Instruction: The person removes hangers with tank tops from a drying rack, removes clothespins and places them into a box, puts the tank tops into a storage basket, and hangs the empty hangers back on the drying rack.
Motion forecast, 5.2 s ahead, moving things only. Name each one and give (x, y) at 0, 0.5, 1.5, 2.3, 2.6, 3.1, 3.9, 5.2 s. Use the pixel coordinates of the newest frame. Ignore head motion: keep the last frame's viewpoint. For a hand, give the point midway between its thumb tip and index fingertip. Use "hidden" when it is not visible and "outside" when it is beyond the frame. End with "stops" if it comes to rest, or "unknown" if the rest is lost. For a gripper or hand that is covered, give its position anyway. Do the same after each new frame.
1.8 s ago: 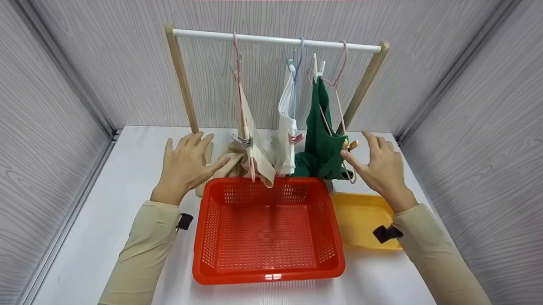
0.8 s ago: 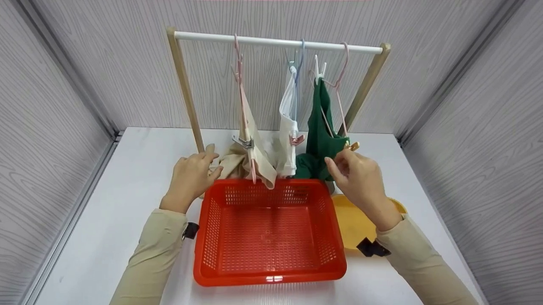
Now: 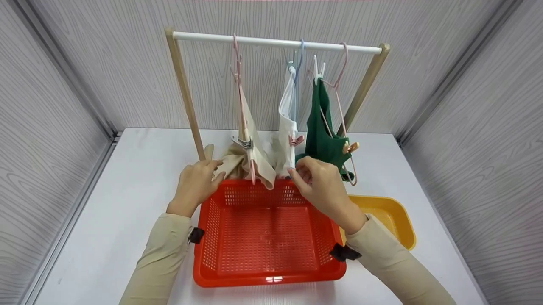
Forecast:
pink hanger with beige tank top: (247, 129) (247, 129) (248, 129) (252, 140) (253, 141) (254, 142) stops
gray clothespin: (243, 142) (243, 142) (242, 142) (274, 137) (277, 135) (281, 135) (289, 135) (292, 139)
left hand: (220, 164) (220, 169) (222, 173) (223, 174) (223, 175) (222, 175) (225, 174) (245, 173)
right hand: (287, 167) (266, 169) (245, 153) (268, 145) (271, 142) (274, 142) (282, 142) (284, 146)

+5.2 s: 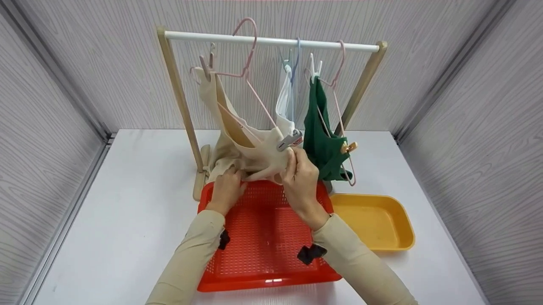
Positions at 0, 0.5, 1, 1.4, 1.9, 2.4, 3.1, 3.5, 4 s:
pink hanger with beige tank top: (249, 147) (254, 150) (257, 153) (259, 153) (258, 153) (259, 155) (257, 163) stops
gray clothespin: (289, 140) (295, 140) (298, 144) (300, 147) (303, 150) (304, 152) (305, 155) stops
left hand: (242, 174) (236, 164) (228, 152) (224, 146) (221, 139) (239, 151) (250, 188) (225, 179) (217, 178)
right hand: (282, 147) (288, 149) (291, 152) (293, 154) (296, 156) (297, 159) (298, 162) stops

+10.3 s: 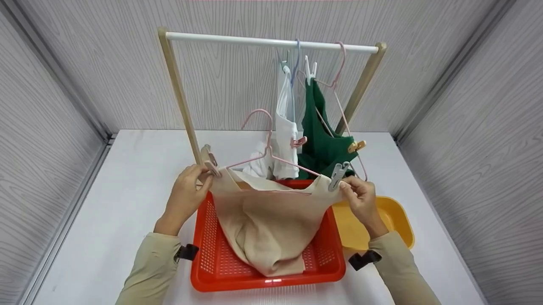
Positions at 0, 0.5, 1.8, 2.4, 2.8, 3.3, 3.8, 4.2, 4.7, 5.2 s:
gray clothespin: (338, 175) (339, 175) (342, 179) (342, 180) (343, 180) (347, 180) (348, 182) (349, 187) (354, 198) (356, 203)
left hand: (209, 170) (211, 176) (215, 177) stops
right hand: (336, 181) (337, 181) (338, 171) (337, 175) (339, 176) (344, 175) (348, 178) (347, 183) (351, 190) (354, 197)

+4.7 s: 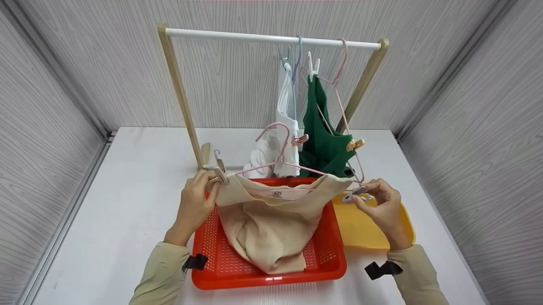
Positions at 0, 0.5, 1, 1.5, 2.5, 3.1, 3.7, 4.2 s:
gray clothespin: (356, 196) (358, 201) (357, 206) (355, 210) (347, 219) (343, 225) (342, 228) (342, 230)
right hand: (353, 188) (355, 195) (351, 200) (347, 203) (339, 217) (336, 224) stops

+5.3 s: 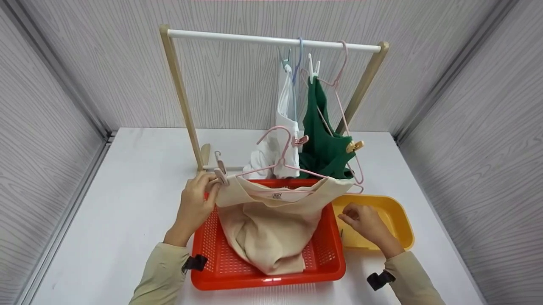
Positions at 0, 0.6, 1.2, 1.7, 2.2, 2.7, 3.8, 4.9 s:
pink hanger with beige tank top: (272, 212) (273, 212) (273, 212) (273, 213) (273, 213) (273, 213) (270, 216) (266, 220)
right hand: (335, 211) (327, 211) (315, 207) (304, 207) (296, 207) (283, 207) (251, 193) (227, 173)

